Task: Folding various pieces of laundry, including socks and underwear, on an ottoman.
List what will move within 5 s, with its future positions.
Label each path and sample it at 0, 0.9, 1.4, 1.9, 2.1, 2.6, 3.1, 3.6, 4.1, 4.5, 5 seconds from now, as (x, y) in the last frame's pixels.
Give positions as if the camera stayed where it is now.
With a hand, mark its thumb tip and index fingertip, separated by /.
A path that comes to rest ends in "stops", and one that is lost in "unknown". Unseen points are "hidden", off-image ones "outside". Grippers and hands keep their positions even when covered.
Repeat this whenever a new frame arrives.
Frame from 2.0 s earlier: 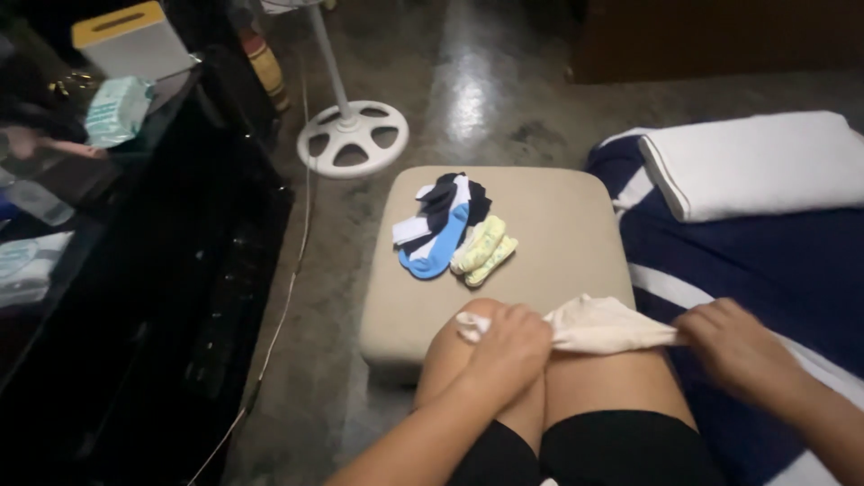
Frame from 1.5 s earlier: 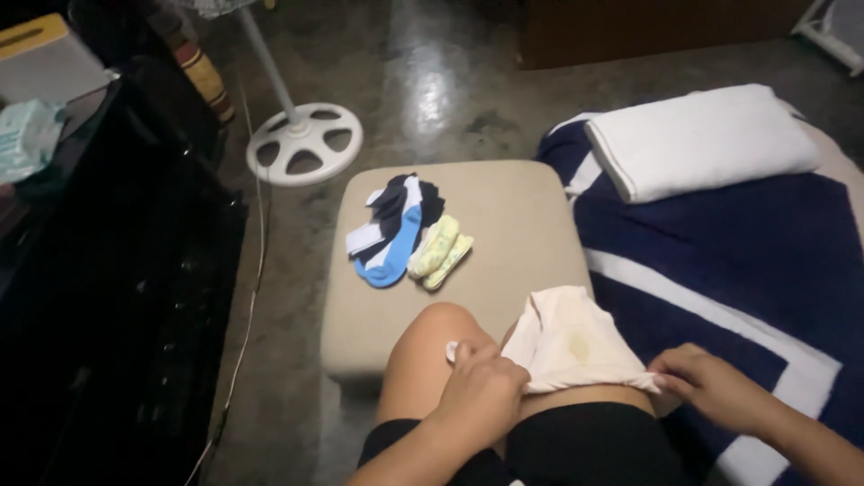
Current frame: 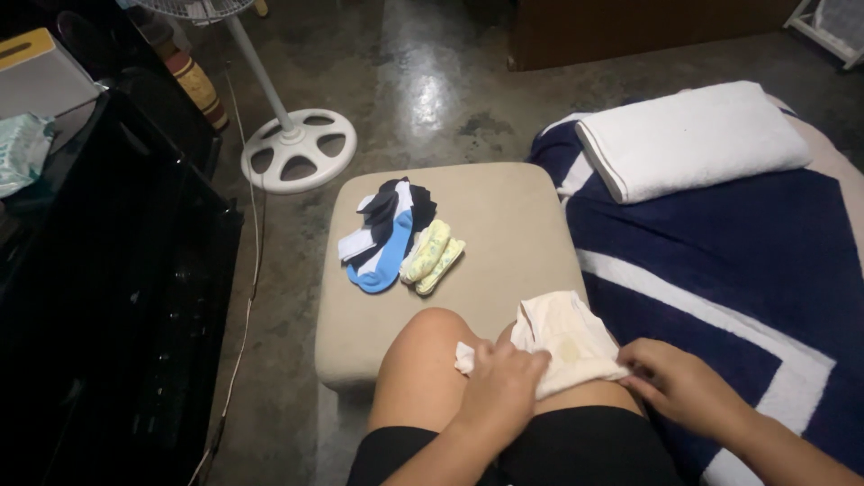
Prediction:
cream underwear: (562, 344) (548, 343) (601, 234) (576, 325) (575, 323) (579, 330) (560, 322) (557, 321) (565, 324) (577, 281) (610, 358)
left hand: (529, 375)/(541, 355) (599, 378)/(581, 357) (589, 252)/(583, 249) (549, 336)/(552, 316) (583, 364)/(600, 335) (571, 367)/(573, 359) (580, 370)/(577, 359) (568, 358)/(567, 346) (581, 365)/(565, 334) (550, 308)/(560, 293) (584, 354)/(589, 326)
right hand: (620, 375)/(618, 349) (618, 380)/(621, 373) (625, 297)/(616, 257) (582, 370)/(561, 347) (621, 361)/(626, 348) (624, 349)/(635, 366) (602, 349)/(593, 332) (595, 364)/(593, 346) (608, 350)/(616, 355) (616, 309)/(597, 315) (611, 362)/(610, 326)

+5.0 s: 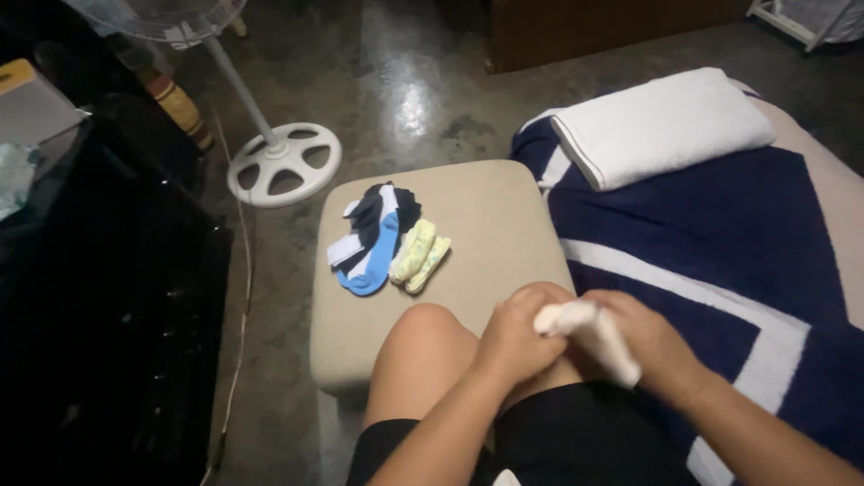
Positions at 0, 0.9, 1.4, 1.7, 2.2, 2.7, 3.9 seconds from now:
cream underwear: (589, 333) (580, 379) (575, 391) (576, 389) (578, 354) (563, 343) (593, 352)
left hand: (562, 330)/(565, 303) (555, 366)/(551, 354) (557, 385)/(564, 370) (553, 370)/(567, 360) (565, 360)/(568, 328) (546, 356)/(546, 330) (590, 345)/(590, 338)
right hand: (592, 339)/(588, 304) (591, 366)/(598, 354) (590, 377)/(575, 361) (595, 388)/(577, 362) (589, 356)/(571, 317) (580, 354)/(584, 340) (592, 359)/(585, 339)

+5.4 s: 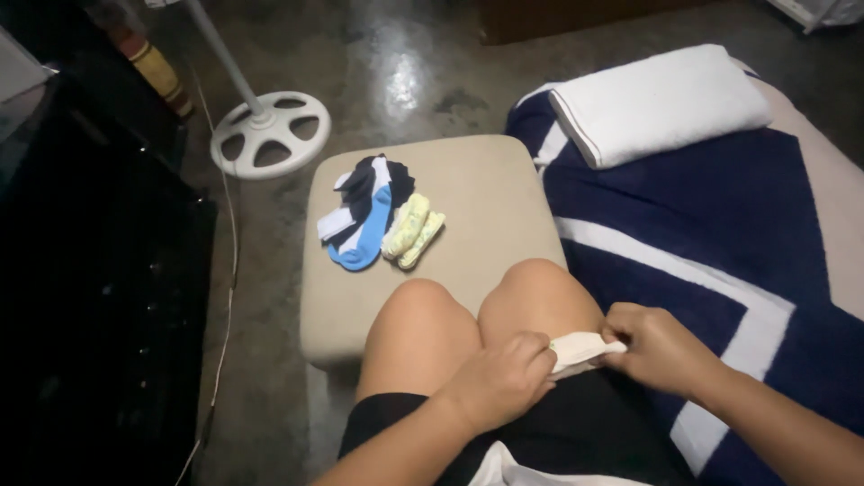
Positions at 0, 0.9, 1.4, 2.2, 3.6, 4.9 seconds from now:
cream underwear: (579, 352) (575, 328) (578, 329) (510, 252) (416, 215) (416, 215)
left hand: (552, 391)/(554, 359) (547, 327)/(536, 326) (550, 340)/(533, 324) (537, 280)/(530, 243) outside/(824, 302) outside
right hand: (602, 356)/(622, 353) (589, 329)/(599, 319) (593, 286)/(599, 286) (522, 268)/(508, 256) outside outside

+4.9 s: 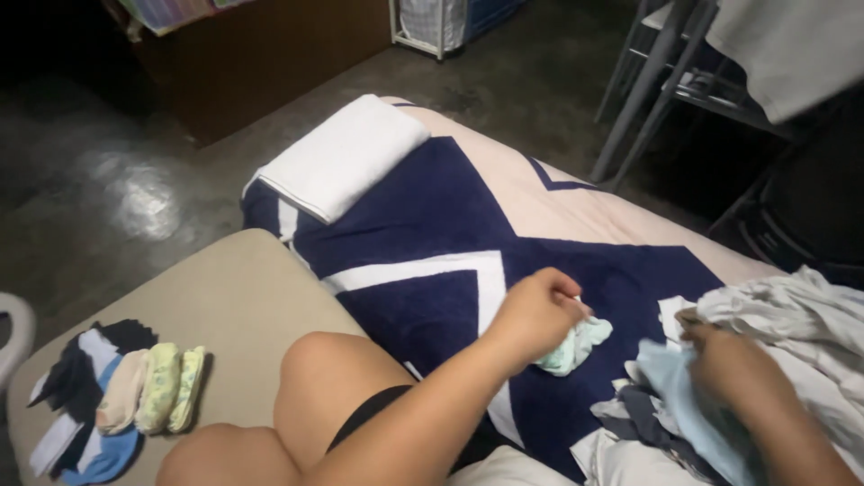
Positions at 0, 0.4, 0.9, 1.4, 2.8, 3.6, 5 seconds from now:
light blue underwear: (686, 398) (523, 246) (501, 299) (373, 318) (268, 348) stops
small pale green underwear: (574, 344) (565, 334) (505, 339) (337, 289) (331, 307) stops
mint underwear with green print: hidden hidden (728, 411) hidden (707, 383) (428, 301) outside
left hand: (587, 311)/(576, 299) (559, 268)/(533, 239) (492, 282)/(480, 253) (323, 253)/(306, 246) (589, 298)/(600, 283) (479, 249)/(454, 227) (247, 318)/(228, 325)
right hand: (697, 365)/(686, 336) (606, 260)/(603, 244) (529, 308)/(521, 298) (510, 311)/(487, 288) (737, 399)/(728, 377) (485, 353)/(491, 267) (291, 276)/(282, 260)

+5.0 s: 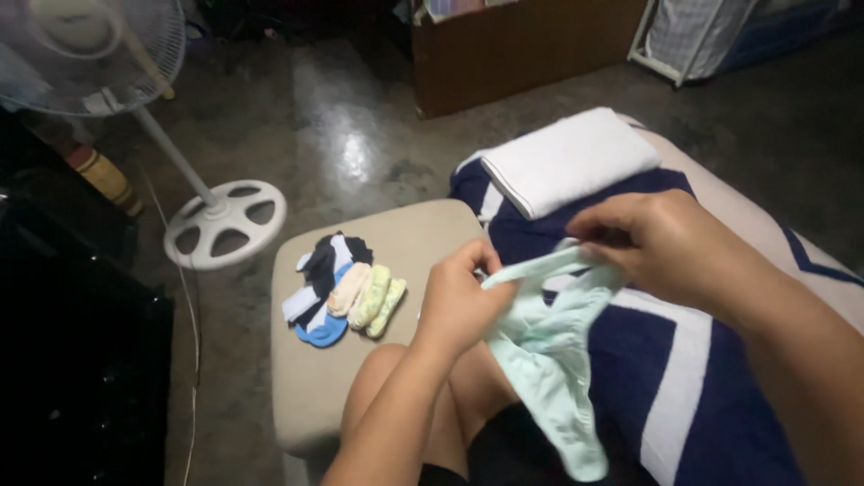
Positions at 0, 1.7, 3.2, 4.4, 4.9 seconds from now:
mint underwear with green print: (551, 337) (492, 358) (439, 203) (458, 318) (480, 331)
right hand: (575, 255)/(567, 238) (481, 335)/(467, 311) (571, 151)/(569, 152) (610, 289)/(603, 286) (653, 337)/(648, 333)

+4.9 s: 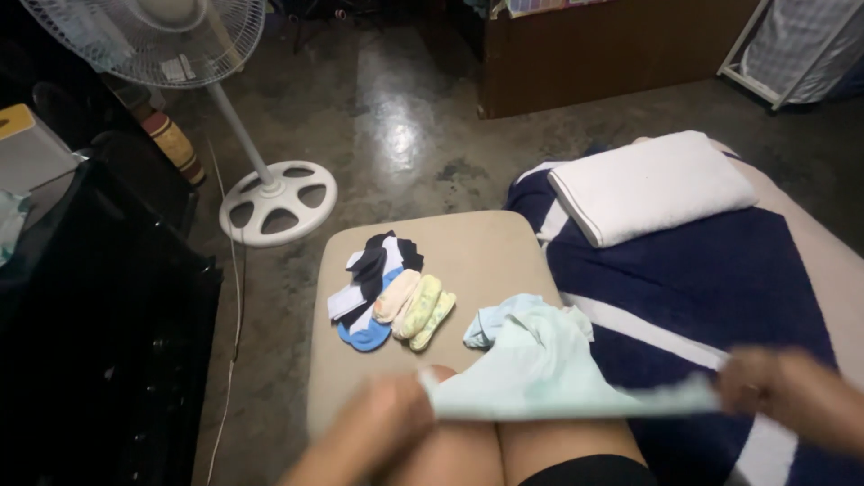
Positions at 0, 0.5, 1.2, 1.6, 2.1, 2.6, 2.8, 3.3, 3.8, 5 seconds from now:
mint underwear with green print: (540, 374) (556, 431) (548, 414) (545, 409) (561, 419) (551, 419) (518, 376) (486, 338) (497, 439) (483, 429)
left hand: (426, 405)/(421, 401) (506, 433)/(501, 442) (519, 336)/(520, 326) (520, 341)/(517, 319) (538, 463)/(539, 458) (458, 460)/(463, 457) (410, 347)/(411, 344) (366, 318)/(370, 300) outside (460, 414)/(458, 404)
right hand: (734, 408)/(729, 402) (681, 468)/(663, 446) (554, 329)/(547, 328) (548, 321)/(541, 311) (601, 407)/(604, 401) outside/(624, 468) (622, 399)/(604, 385) (592, 307)/(581, 300) outside (496, 360)/(491, 348)

